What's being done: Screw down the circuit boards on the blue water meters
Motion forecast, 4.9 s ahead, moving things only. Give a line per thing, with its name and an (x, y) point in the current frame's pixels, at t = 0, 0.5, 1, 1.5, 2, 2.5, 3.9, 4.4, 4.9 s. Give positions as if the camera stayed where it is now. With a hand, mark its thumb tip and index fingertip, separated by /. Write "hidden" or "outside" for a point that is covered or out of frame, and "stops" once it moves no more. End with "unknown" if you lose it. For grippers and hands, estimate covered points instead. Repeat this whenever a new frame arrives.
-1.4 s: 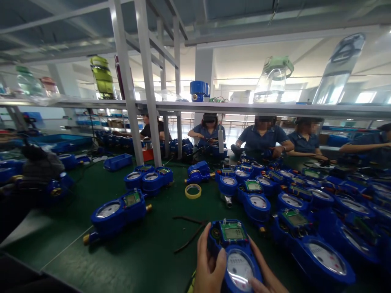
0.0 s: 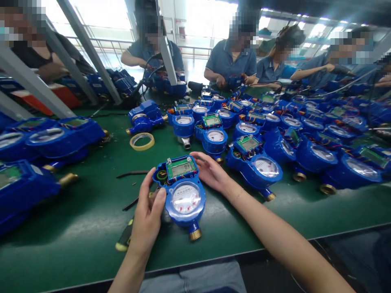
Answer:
blue water meter with exposed circuit board: (183, 190) (193, 201) stops
left hand: (165, 186)/(155, 169) (170, 193)/(160, 181) stops
right hand: (200, 154)/(193, 154) (203, 170)/(194, 162) stops

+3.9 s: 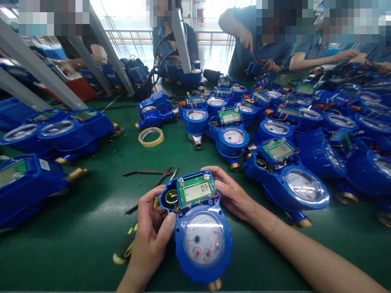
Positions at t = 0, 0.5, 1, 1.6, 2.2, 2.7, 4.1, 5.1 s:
blue water meter with exposed circuit board: (200, 221) (201, 222) (200, 222) (200, 221) (201, 214) (200, 210) stops

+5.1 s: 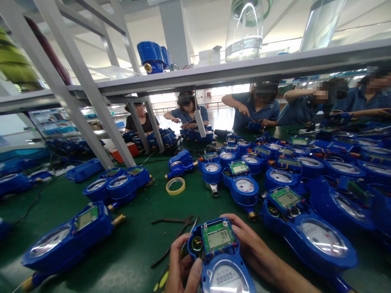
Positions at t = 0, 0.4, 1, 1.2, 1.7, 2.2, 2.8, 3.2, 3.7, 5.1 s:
blue water meter with exposed circuit board: (221, 260) (221, 260) (221, 260) (221, 260) (222, 260) (221, 260) (221, 261) (222, 261) (221, 264) (221, 250)
left hand: (198, 251)/(188, 236) (197, 252)/(189, 236) (197, 253)/(188, 237) (198, 253)/(189, 236) (198, 253)/(189, 237) (199, 252)/(189, 237) (198, 251)/(191, 236) (198, 253)/(188, 237) (198, 254)/(188, 238) (210, 261)/(192, 241)
right hand: (232, 225)/(222, 218) (231, 225)/(222, 218) (230, 226)/(222, 219) (231, 226)/(223, 218) (231, 226)/(223, 218) (231, 226)/(223, 219) (231, 226)/(222, 219) (231, 226)/(222, 219) (232, 227)/(222, 219) (227, 254)/(228, 226)

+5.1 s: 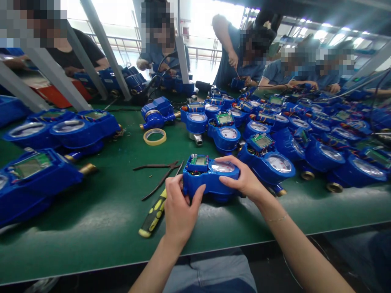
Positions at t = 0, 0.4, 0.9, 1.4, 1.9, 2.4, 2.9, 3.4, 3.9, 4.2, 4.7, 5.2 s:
blue water meter with exposed circuit board: (211, 177) (212, 178) (211, 177) (211, 177) (211, 176) (212, 176) (211, 177) (212, 177) (215, 180) (215, 187) (215, 193) (214, 193)
left hand: (202, 186)/(185, 175) (201, 188)/(185, 176) (201, 189)/(185, 178) (201, 190)/(185, 178) (200, 189)/(185, 178) (200, 189)/(185, 178) (200, 190)/(185, 178) (200, 190)/(185, 178) (196, 198)/(185, 182) (161, 186)/(156, 166) (159, 180)/(161, 164) (145, 178)/(157, 164)
right hand: (218, 178)/(217, 162) (219, 185)/(220, 164) (220, 183)/(219, 164) (220, 183)/(219, 163) (220, 183)/(219, 163) (221, 184)/(220, 163) (221, 184)/(220, 164) (221, 185)/(221, 164) (220, 197)/(223, 171) (218, 207)/(224, 178) (229, 206)/(227, 177) (210, 189)/(208, 160)

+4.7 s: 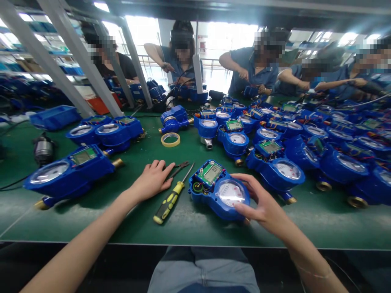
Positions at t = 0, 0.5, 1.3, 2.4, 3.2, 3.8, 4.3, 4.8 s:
blue water meter with exposed circuit board: (221, 190) (220, 191) (224, 198) (225, 198) (225, 194) (224, 196) (226, 197) (226, 193)
dark metal cutting pliers: (175, 171) (168, 170) (186, 181) hidden (196, 177) (194, 178) (200, 176) (203, 173)
left hand: (172, 177)/(175, 164) (161, 175)/(171, 163) (169, 194)/(183, 184) (190, 192)/(190, 196) (176, 186)/(185, 184) (173, 184)/(185, 181) (186, 176)/(188, 179) (185, 176)/(191, 174)
right hand: (232, 203)/(232, 177) (216, 186)/(216, 162) (216, 189)/(215, 163) (203, 188)/(207, 172) (206, 189)/(206, 168) (206, 189)/(206, 169) (206, 187)/(208, 169) (211, 183)/(212, 162)

